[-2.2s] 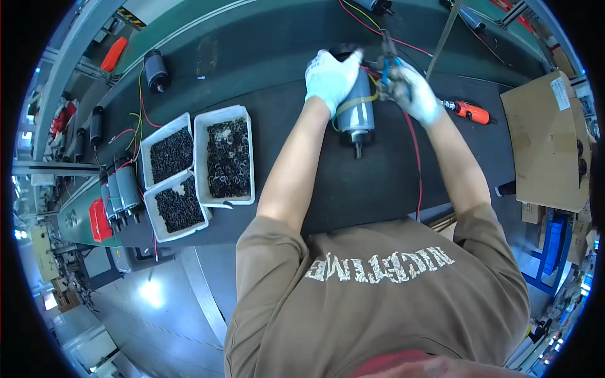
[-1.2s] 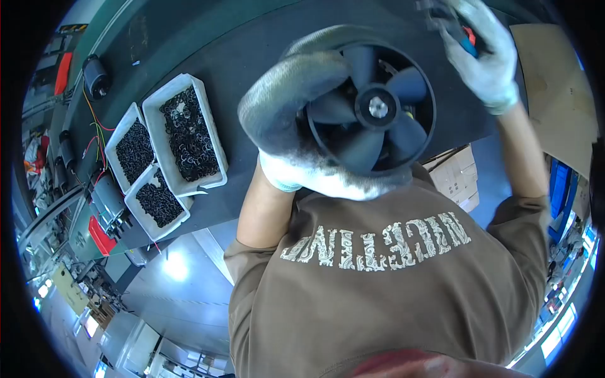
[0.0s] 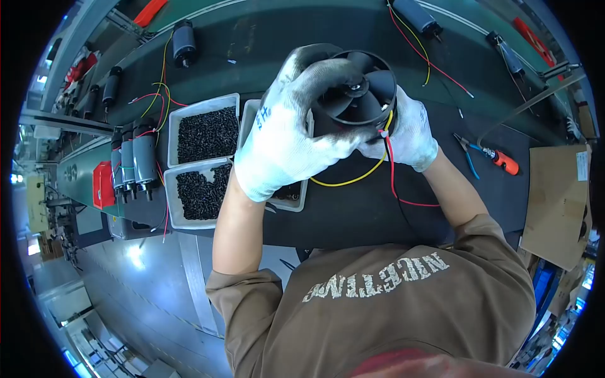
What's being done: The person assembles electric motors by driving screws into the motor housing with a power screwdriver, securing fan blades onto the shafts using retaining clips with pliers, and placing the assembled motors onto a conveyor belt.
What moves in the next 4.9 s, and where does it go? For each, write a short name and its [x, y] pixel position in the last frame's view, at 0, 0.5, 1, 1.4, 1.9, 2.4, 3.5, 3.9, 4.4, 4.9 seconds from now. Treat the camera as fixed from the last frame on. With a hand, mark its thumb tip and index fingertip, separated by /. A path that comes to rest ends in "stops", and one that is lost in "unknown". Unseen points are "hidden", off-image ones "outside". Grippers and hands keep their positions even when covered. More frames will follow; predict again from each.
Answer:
grey cylindrical motor with fan and wires: [356, 96] [361, 101] [274, 10] [256, 36] [236, 72] [236, 72] [236, 72] [236, 72] [236, 72] hidden
grey cylindrical motor with fan and wires: [416, 15] [416, 15] [416, 15] [389, 3] [393, 92] [385, 99] [385, 99] [385, 99] [385, 99] [386, 139]
orange power screwdriver: [504, 162] [504, 162] [504, 162] [504, 162] [504, 162] [502, 155] [504, 173] [501, 174] [486, 173] [468, 145]
left hand: [362, 137]/[351, 76] [360, 137]/[363, 83] [360, 153]/[343, 96] [189, 197]/[185, 191] [191, 141]/[184, 127] [194, 137]/[191, 129] [420, 177]/[422, 170] [430, 182]/[425, 176] [426, 179]/[426, 196] [395, 156]/[405, 155]
right hand: [359, 143]/[366, 83] [360, 145]/[368, 88] [268, 14]/[289, 11] [399, 15]/outside [387, 99]/[406, 93] [501, 163]/[503, 141] [531, 172]/[523, 156] [524, 172]/[516, 155] [512, 164]/[503, 144] [491, 136]/[497, 113]

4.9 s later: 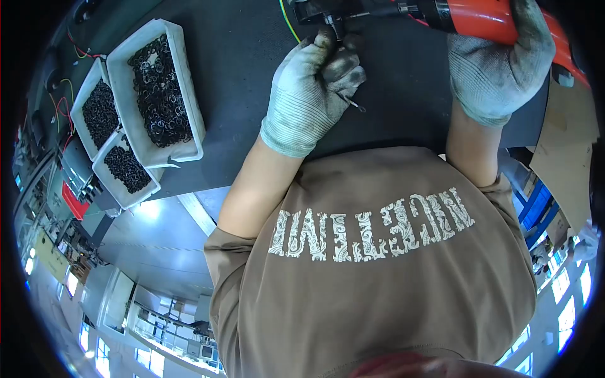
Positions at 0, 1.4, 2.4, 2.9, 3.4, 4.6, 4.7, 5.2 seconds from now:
grey cylindrical motor with fan and wires: [323, 11] [332, 11] [332, 11] [332, 11] [337, 8] outside stops
orange power screwdriver: [482, 19] [524, 55] [544, 91] [509, 60] [468, 15] [524, 84] [522, 94] [514, 95]
left hand: [318, 38]/[336, 34] [330, 47]/[337, 33] [362, 76]/[359, 60] [348, 63]/[363, 82] [341, 38]/[356, 40] [223, 124]/[223, 116] [124, 151]/[121, 145] [125, 150]/[112, 146]

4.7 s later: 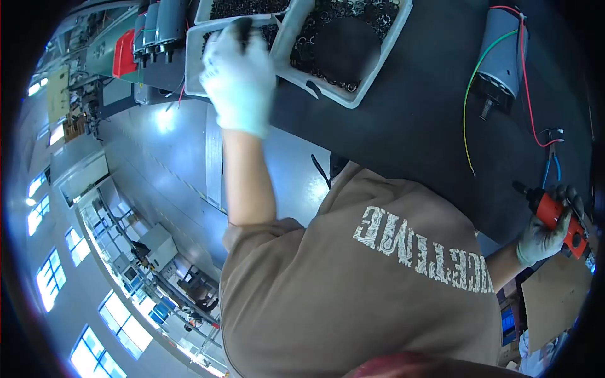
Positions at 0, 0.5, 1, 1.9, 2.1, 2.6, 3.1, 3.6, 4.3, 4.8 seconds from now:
grey cylindrical motor with fan and wires: [500, 57] [500, 57] [500, 57] [500, 57] [500, 57] [500, 57] [500, 57] [487, 91] [481, 90] [491, 94]
orange power screwdriver: [556, 215] [580, 231] [562, 239] [567, 254] [568, 249] [565, 236] [558, 205] [566, 164] [561, 154] [579, 184]
left hand: [281, 35]/[274, 29] [245, 40]/[234, 27] [232, 33]/[230, 25] [511, 166]/[521, 157] [511, 166]/[520, 155] [512, 156]/[515, 149] [495, 138]/[495, 147] [484, 100]/[490, 112] [481, 101]/[489, 117] [490, 119]/[484, 130]

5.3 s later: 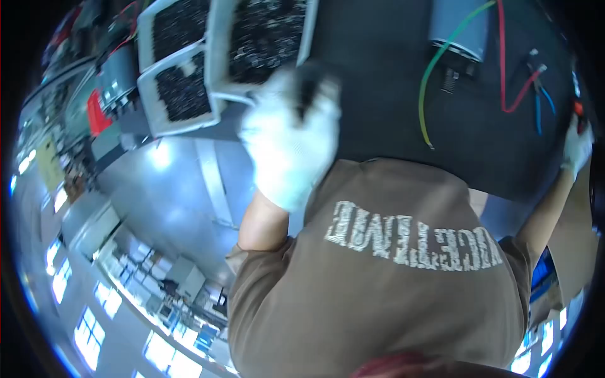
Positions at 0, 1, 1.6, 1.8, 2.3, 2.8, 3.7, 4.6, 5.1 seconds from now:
grey cylindrical motor with fan and wires: [458, 33] [458, 33] [458, 33] [458, 33] [458, 33] [458, 33] [458, 33] [520, 67] [521, 102]
blue-handled pliers: [540, 96] [544, 96] [570, 147] hidden hidden [543, 126] [536, 107] [574, 144] [572, 130]
orange power screwdriver: [579, 113] [578, 135] stops
left hand: [331, 80]/[322, 73] [256, 3]/outside [246, 5]/outside [250, 1]/outside [270, 10]/outside [521, 104]/[509, 53] [492, 75]/[509, 51] unknown
right hand: [571, 109]/[579, 108] [541, 104]/[553, 90] [574, 151]/[578, 141] unknown

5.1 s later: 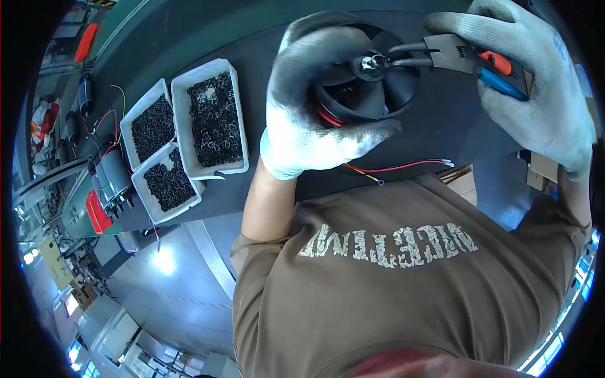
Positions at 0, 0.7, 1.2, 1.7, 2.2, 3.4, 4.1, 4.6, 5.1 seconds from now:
grey cylindrical motor with fan and wires: [367, 77] [385, 85] [380, 76] [357, 102] [169, 6] [165, 2] hidden hidden hidden
blue-handled pliers: [458, 56] [474, 81] [468, 66] [420, 30] stops
orange power screwdriver: [495, 62] [495, 62] [495, 62] [495, 62] [495, 62] [492, 38] [489, 43] [478, 63] [474, 61]
left hand: [395, 139]/[366, 35] [405, 143]/[379, 61] [399, 134]/[365, 46] [368, 107]/[297, 33] [329, 241]/[318, 216] [142, 135]/[136, 123] [352, 73]/[356, 62] [379, 94]/[382, 103] [376, 79]/[386, 99]
right hand: [491, 87]/[455, 37] [495, 111]/[468, 61] [485, 99]/[454, 49] [402, 83]/[401, 44] [166, 1]/outside [498, 51]/[495, 28] [546, 56]/[521, 16] [526, 57]/[496, 23] [508, 44]/[489, 24]

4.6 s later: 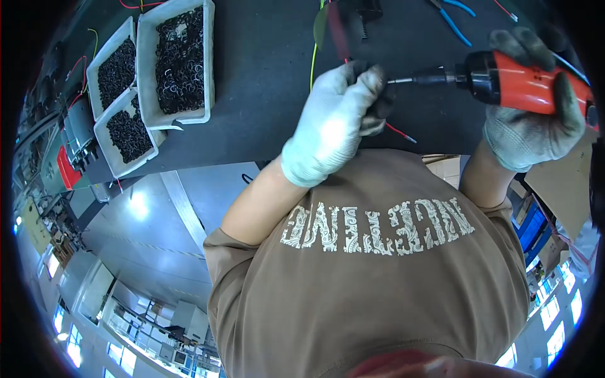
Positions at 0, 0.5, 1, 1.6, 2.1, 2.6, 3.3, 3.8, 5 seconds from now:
grey cylindrical motor with fan and wires: [357, 11] [357, 11] [349, 6] [351, 10] [352, 20] outside outside stops
orange power screwdriver: [520, 83] [506, 73] outside outside outside outside outside [470, 26] [508, 78]
left hand: [378, 70]/[379, 82] [379, 51]/[386, 76] [344, 33]/[359, 36] [362, 33]/[369, 34] [373, 32]/[375, 39] [350, 31]/[363, 43] [341, 35]/[358, 48] [130, 106]/[125, 115] [372, 56]/[375, 70]
right hand: [571, 107]/[551, 51] [551, 76]/[536, 43] unknown

